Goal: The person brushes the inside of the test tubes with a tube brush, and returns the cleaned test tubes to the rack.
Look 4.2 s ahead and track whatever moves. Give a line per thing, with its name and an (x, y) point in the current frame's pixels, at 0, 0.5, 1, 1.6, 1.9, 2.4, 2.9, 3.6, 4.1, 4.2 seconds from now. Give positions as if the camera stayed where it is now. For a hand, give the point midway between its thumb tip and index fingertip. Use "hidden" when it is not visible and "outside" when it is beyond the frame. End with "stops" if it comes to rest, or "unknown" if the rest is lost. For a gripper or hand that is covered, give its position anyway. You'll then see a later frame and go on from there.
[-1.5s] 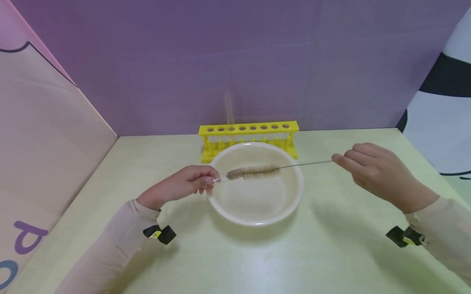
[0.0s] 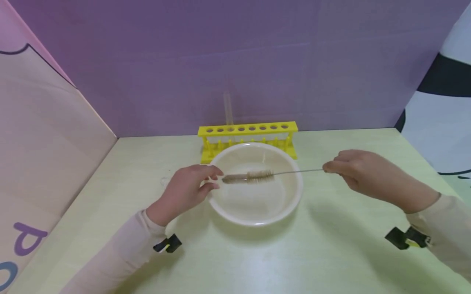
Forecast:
clear glass test tube: (205, 180) (206, 179) (207, 180) (207, 180) (208, 180) (209, 179) (212, 179) (218, 178) (219, 178) hidden
wire-handled bristle tube brush: (275, 173) (272, 173) (269, 175) (264, 176) (262, 175) (259, 176) (255, 174) (246, 175) (239, 176) hidden
left hand: (221, 181) (222, 181) (221, 182) (221, 181) (222, 181) (225, 181) (228, 180) (235, 179) (236, 179) unknown
right hand: (332, 173) (327, 177) (323, 180) (319, 183) (316, 181) (314, 181) (310, 179) (302, 177) (294, 175) unknown

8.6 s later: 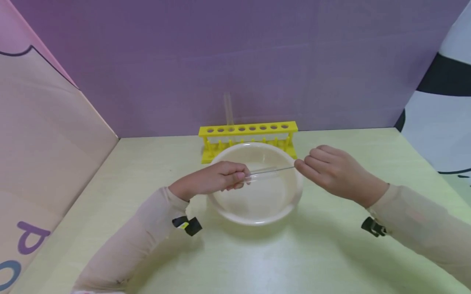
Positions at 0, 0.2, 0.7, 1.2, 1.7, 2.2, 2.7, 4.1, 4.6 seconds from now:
clear glass test tube: (235, 178) (235, 179) (234, 181) (232, 183) (225, 186) (217, 188) (214, 188) (200, 182) hidden
wire-handled bristle tube brush: (247, 176) (249, 176) (255, 177) (263, 177) (270, 177) (278, 176) (286, 174) (299, 181) hidden
left hand: (248, 182) (247, 183) (246, 185) (241, 186) (235, 188) (228, 190) (222, 191) (212, 180) unknown
right hand: (302, 165) (304, 164) (313, 164) (325, 163) (334, 163) (343, 160) (356, 157) (354, 164) unknown

